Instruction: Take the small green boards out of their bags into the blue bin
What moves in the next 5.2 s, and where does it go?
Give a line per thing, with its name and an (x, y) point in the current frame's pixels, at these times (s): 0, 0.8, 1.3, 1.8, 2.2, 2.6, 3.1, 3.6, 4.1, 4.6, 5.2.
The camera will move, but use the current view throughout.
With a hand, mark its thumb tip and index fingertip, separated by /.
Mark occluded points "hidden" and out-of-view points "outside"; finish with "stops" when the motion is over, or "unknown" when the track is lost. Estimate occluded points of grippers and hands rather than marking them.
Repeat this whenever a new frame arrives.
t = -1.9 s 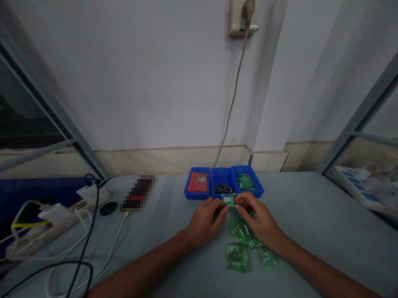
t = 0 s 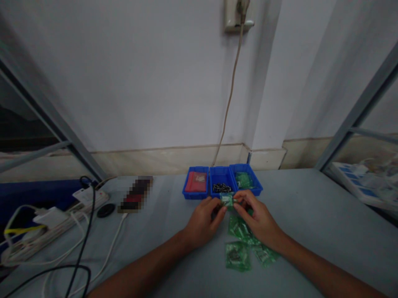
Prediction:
left hand: (225, 208)/(221, 215) (225, 208)/(221, 215) (225, 209)/(221, 215) (225, 209)/(221, 215) (226, 209)/(221, 215) (225, 209)/(221, 214) (226, 211)/(232, 203) (223, 209)/(229, 199) (226, 209)/(227, 208) (224, 206)/(223, 210) (223, 209)/(230, 201)

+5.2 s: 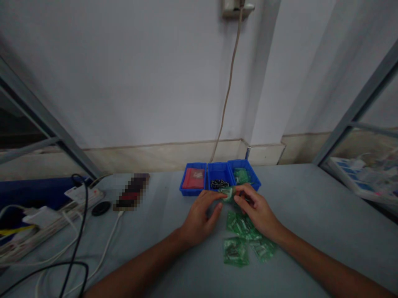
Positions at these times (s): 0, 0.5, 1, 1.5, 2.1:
small green plastic bag with circuit board: (227, 195) (226, 200) (225, 205) (225, 205) (227, 199)
left hand: (221, 206)/(228, 197) (221, 201)/(220, 203) (218, 200)/(219, 188) (217, 202)/(226, 199) (219, 202)/(221, 194)
right hand: (235, 197)/(232, 195) (234, 198)/(229, 202) (234, 201)/(229, 197) (234, 205)/(230, 205) (234, 198)/(235, 188)

